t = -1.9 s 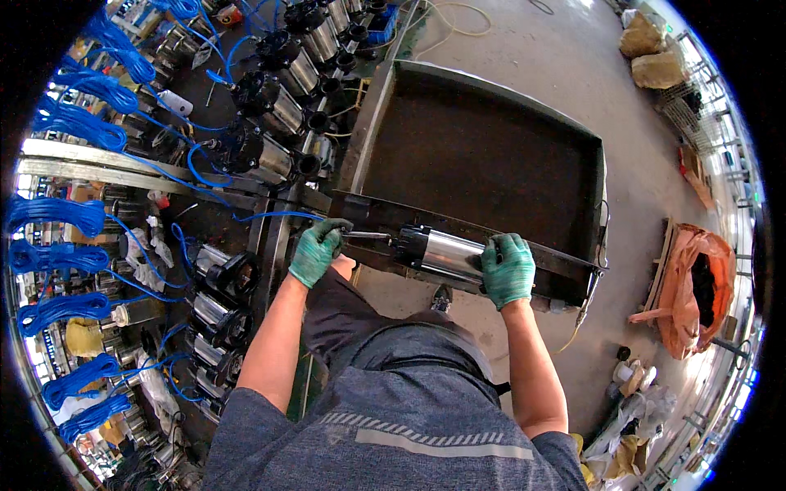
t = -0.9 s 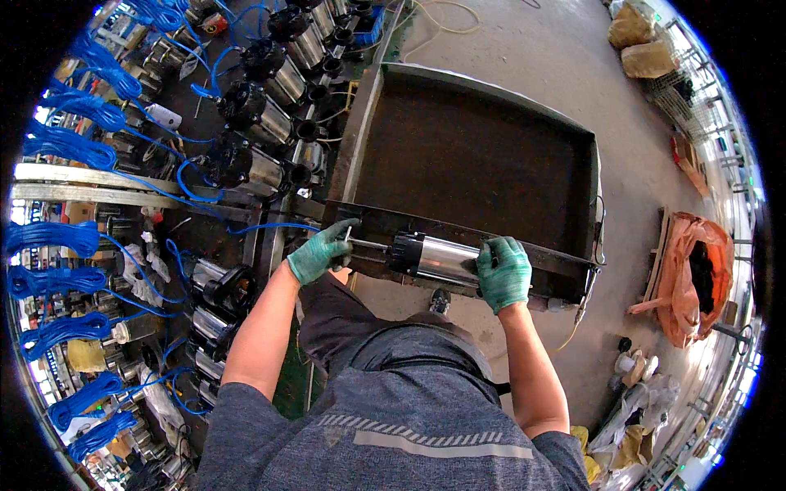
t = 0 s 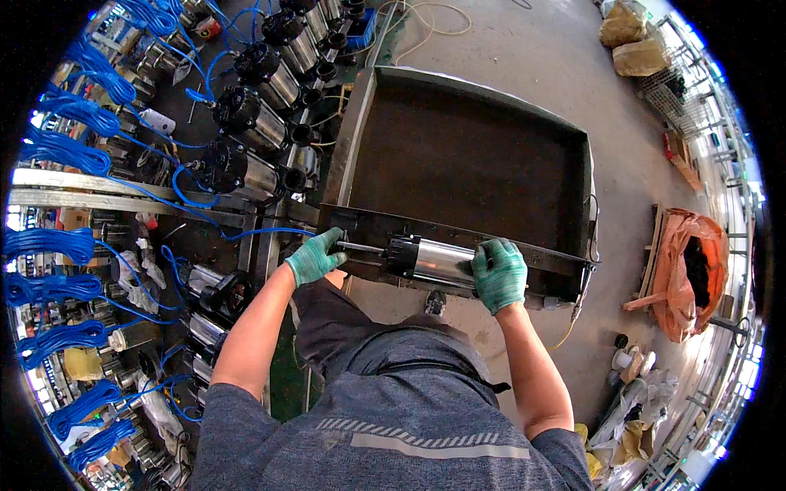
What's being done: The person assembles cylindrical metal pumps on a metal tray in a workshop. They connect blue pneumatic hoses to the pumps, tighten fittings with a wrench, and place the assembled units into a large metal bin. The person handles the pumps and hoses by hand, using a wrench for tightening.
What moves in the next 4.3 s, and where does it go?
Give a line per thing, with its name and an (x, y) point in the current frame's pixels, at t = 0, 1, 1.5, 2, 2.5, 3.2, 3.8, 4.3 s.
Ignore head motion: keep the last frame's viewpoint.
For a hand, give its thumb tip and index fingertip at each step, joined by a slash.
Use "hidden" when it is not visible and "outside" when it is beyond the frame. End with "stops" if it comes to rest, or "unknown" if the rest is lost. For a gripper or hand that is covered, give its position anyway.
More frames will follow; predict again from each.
left hand: (342, 256)/(347, 241) (342, 259)/(339, 246) (342, 254)/(341, 255) (340, 235)/(335, 241) (343, 253)/(347, 243) stops

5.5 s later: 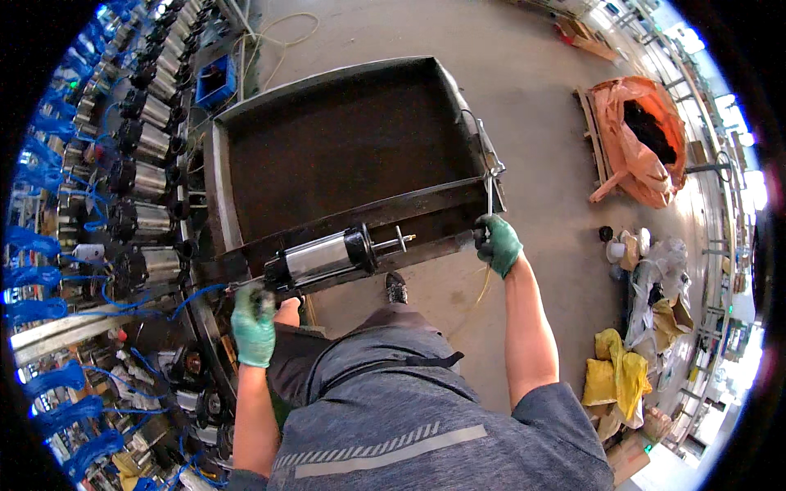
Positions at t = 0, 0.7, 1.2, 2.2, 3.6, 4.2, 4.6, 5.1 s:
air nozzle with yellow hose: (490, 227) (255, 310) (242, 326) (231, 322) (429, 265) (509, 226) (510, 211) (491, 224)
blue pump cable: (196, 293) (196, 293) (196, 293) (196, 293) (196, 293) (196, 293) (188, 300) (208, 307)
left hand: (271, 297)/(261, 287) (207, 284)/(221, 282) (220, 283)/(230, 289) (231, 279)/(239, 290) (358, 242)/(363, 230) (274, 278)/(283, 280) (210, 296)/(207, 289) (220, 299)/(217, 292)
right hand: (480, 220)/(476, 225) (346, 278)/(337, 263) (337, 239)/(336, 231) (348, 238)/(342, 232) (446, 297)/(441, 282) (509, 238)/(516, 236) (503, 224)/(511, 220) (361, 251)/(361, 242)

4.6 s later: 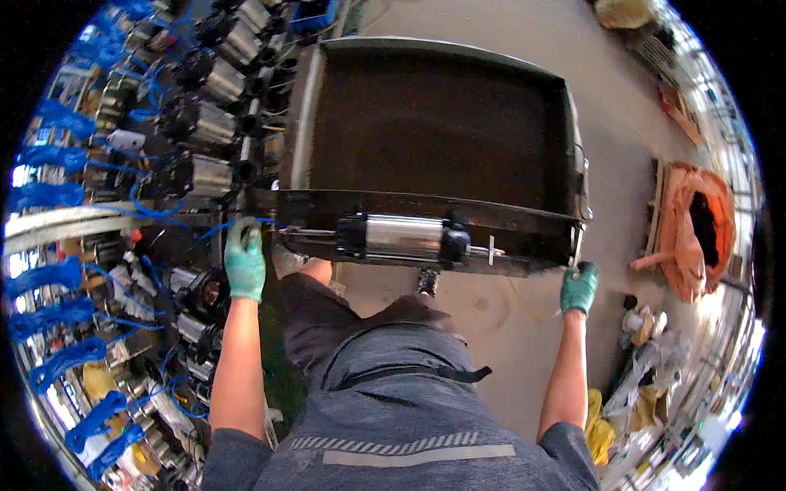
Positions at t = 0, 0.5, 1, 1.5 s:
steel cylindrical pump with black ends: (403, 237) (402, 239) (468, 162) (444, 153)
metal T-handle tube fitting: (307, 232) (307, 232) (360, 139) hidden
blue pump cable: (226, 226) (243, 238) (310, 215) (299, 193)
left hand: (257, 233)/(255, 224) (263, 236)/(262, 227) (294, 220)/(285, 212) (340, 165)/(333, 176)
right hand: (567, 265)/(575, 264) (447, 246)/(450, 238) (529, 165)/(527, 160) (476, 148)/(480, 131)

